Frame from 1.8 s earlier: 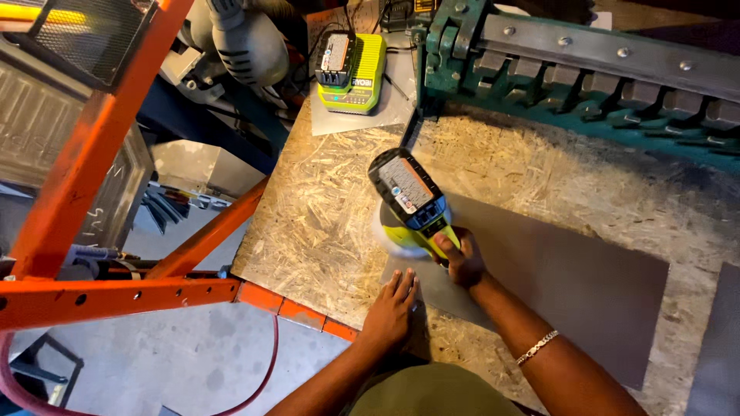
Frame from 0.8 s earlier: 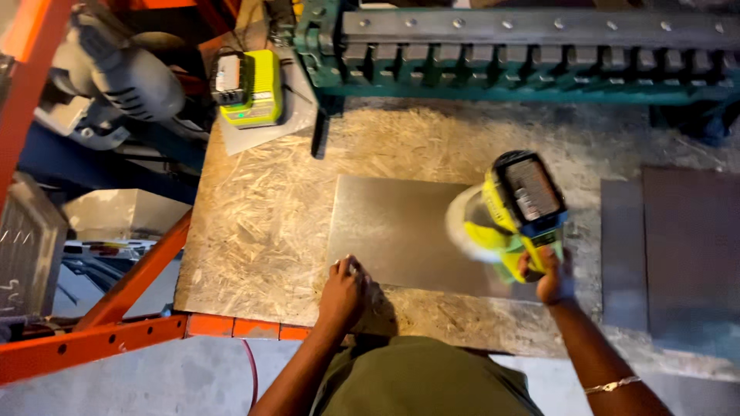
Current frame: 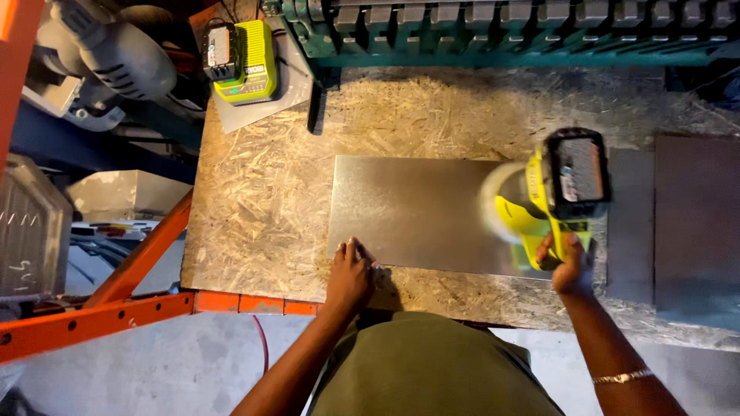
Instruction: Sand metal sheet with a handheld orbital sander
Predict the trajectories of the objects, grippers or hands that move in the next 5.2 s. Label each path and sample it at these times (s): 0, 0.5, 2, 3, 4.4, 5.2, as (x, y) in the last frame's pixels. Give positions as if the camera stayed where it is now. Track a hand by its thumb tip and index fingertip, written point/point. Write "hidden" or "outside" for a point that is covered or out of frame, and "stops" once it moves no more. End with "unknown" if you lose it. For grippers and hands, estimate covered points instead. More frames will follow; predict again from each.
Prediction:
lime green cordless orbital sander: (552, 199) (414, 166) (538, 201) (529, 207) (432, 173) (600, 221)
left hand: (377, 265)/(365, 263) (371, 266)/(362, 252) stops
right hand: (569, 232)/(545, 242) (432, 195)/(442, 194) (567, 233)/(546, 246) (545, 246)/(524, 253) (462, 198)/(469, 199) (611, 267)/(590, 267)

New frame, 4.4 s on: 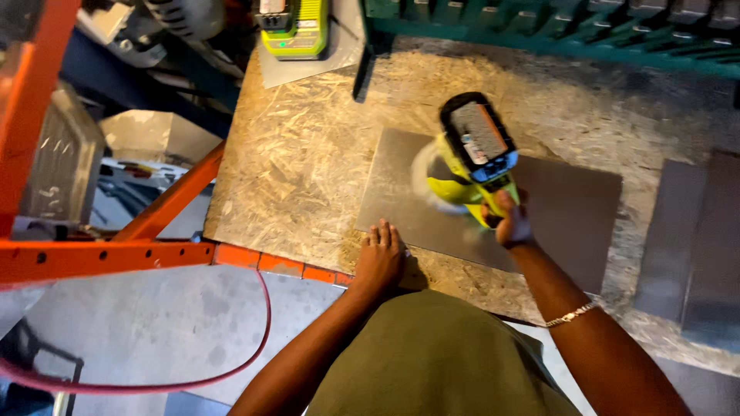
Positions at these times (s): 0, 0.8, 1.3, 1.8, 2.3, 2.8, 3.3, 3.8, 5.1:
lime green cordless orbital sander: (471, 159) (646, 231) (615, 223) (501, 174) (431, 175) (444, 170) (399, 170) (381, 171) (378, 198)
rectangular metal sheet: (490, 210) (497, 216) (497, 216) (491, 214) (492, 214) (492, 214) (492, 212) (490, 192) (488, 190)
left hand: (401, 254)/(393, 227) (396, 254)/(391, 225) (399, 257)/(390, 229) (398, 257)/(394, 230) (404, 227)/(409, 219) (448, 195)/(449, 205) (413, 207)/(404, 186) (385, 212)/(378, 203) (381, 245)/(379, 255)
right hand: (499, 189)/(505, 191) (650, 280)/(625, 276) (621, 273)/(597, 272) (517, 212)/(523, 212) (446, 213)/(446, 213) (447, 211)/(439, 207) (530, 237)/(551, 206) (528, 205)/(550, 176) (532, 247)/(561, 193)

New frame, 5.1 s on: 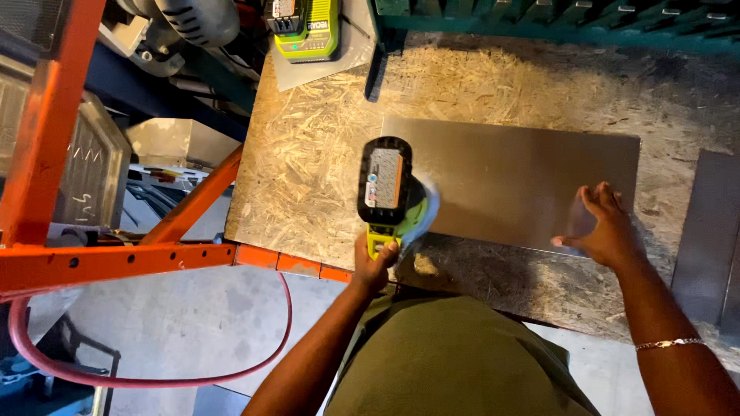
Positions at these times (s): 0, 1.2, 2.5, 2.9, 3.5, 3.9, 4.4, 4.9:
lime green cordless orbital sander: (391, 196) (369, 182) (382, 167) (377, 165) (431, 157) (420, 170) (406, 156) (367, 164)
rectangular metal sheet: (506, 186) (511, 177) (509, 169) (506, 168) stops
left hand: (395, 244)/(393, 254) (379, 224)/(376, 234) (385, 208)/(380, 216) (386, 209)/(385, 216) (433, 205)/(429, 210) (416, 217)/(410, 222) (411, 201)/(410, 206) (381, 201)/(377, 209)
right hand: (554, 244)/(585, 186) (551, 237)/(586, 181) (550, 227)/(587, 174) (551, 224)/(586, 170) (550, 223)/(584, 166) stops

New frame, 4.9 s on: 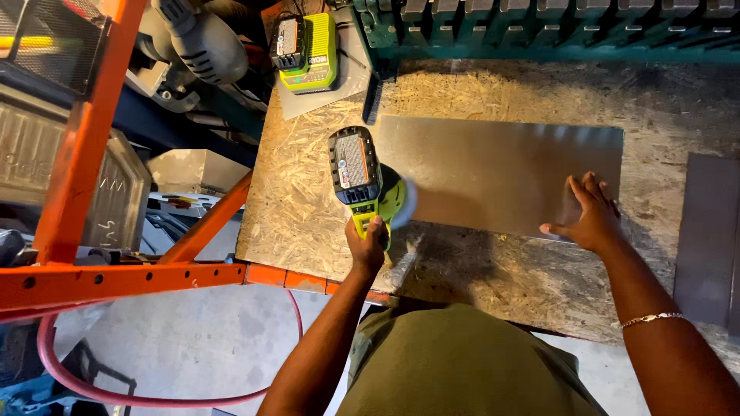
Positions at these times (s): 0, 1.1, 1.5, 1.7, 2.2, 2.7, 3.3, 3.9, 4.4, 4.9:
lime green cordless orbital sander: (364, 183) (479, 171) (420, 180) (402, 183) (426, 168) (426, 168) (411, 165) (403, 173) (449, 166) (437, 168)
rectangular metal sheet: (496, 176) (490, 179) (490, 179) (491, 178) (487, 175) (486, 176) (483, 176) stops
left hand: (378, 216)/(375, 225) (475, 218)/(471, 220) (414, 221)/(411, 232) (400, 225)/(393, 231) (431, 211)/(426, 219) (427, 208)/(423, 212) (419, 206)/(414, 210) (408, 212)/(405, 217) (455, 212)/(450, 209) (440, 212)/(436, 214)
right hand: (542, 227)/(572, 176) (554, 234)/(571, 179) (555, 235)/(572, 179) (554, 231)/(572, 177) (549, 230)/(568, 176) (551, 230)/(567, 183) (547, 230)/(562, 180) (546, 231)/(562, 181) (545, 229)/(561, 179) (544, 229)/(556, 179)

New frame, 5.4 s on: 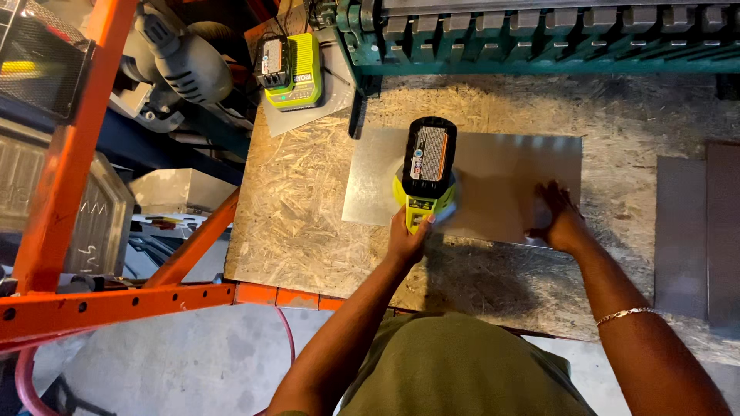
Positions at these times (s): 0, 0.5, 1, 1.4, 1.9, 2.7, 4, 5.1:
lime green cordless orbital sander: (427, 173) (416, 175) (423, 171) (413, 172) (414, 171) (402, 174) (422, 171) (417, 188)
left hand: (434, 216)/(428, 216) (424, 217)/(419, 220) (434, 214)/(428, 212) (422, 213)/(418, 216) (423, 215)/(418, 212) (410, 215)/(405, 217) (429, 211)/(424, 214) (420, 232)/(416, 234)

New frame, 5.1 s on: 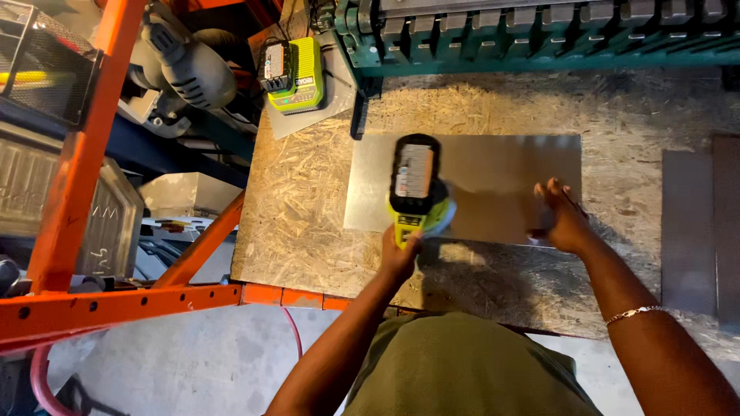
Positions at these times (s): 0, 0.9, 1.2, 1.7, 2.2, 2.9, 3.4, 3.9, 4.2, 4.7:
lime green cordless orbital sander: (417, 188) (354, 185) (337, 191) (396, 181) (437, 167) (398, 199) (434, 174) (422, 158) (426, 183) (463, 169)
left hand: (421, 232)/(418, 235) (358, 218)/(356, 224) (344, 220)/(343, 227) (398, 221)/(396, 226) (438, 207)/(434, 217) (400, 239)/(398, 246) (435, 216)/(431, 218) (425, 196)/(422, 204) (428, 224)/(423, 229) (481, 216)/(474, 208)
right hand: (531, 238)/(538, 184) (530, 237)/(537, 187) (529, 237)/(538, 187) (530, 236)/(539, 186) (530, 238)/(539, 186) (529, 237)/(539, 186) (528, 236)/(537, 186) (530, 239)/(538, 185) (541, 231)/(544, 178) (507, 204)/(499, 206)

